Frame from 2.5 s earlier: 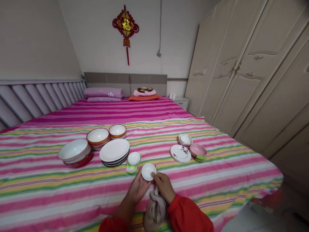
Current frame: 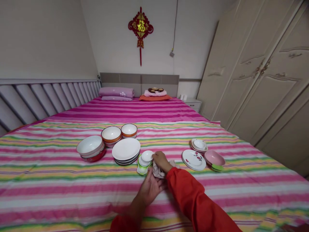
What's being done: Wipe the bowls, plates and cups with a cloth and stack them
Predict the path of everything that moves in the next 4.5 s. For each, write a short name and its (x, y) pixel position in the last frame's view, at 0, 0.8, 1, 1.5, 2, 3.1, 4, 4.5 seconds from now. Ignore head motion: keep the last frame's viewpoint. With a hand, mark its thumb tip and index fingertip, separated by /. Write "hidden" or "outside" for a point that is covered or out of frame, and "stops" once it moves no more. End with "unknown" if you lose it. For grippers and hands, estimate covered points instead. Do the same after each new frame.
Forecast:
pale pinkish-grey cloth: (159, 170) (171, 174) (178, 178) (184, 182) (176, 177) (165, 181) (166, 176) (171, 177)
tiny white bowl: (147, 156) (158, 173) (158, 174) (160, 175) (158, 174) (160, 171) (162, 173) (163, 174)
left hand: (152, 166)/(161, 164) (152, 168)/(159, 162) (153, 169)/(161, 164) (154, 169)/(161, 165) (153, 169)/(161, 165) (153, 168)/(162, 167) (156, 174)/(159, 168) (157, 173)/(159, 167)
right hand: (154, 156)/(154, 159) (178, 160)/(178, 166) (161, 170)/(161, 168) (169, 185)/(160, 181) (165, 187)/(156, 172) (162, 182)/(160, 181) (156, 185)/(149, 174) (172, 173)/(167, 164)

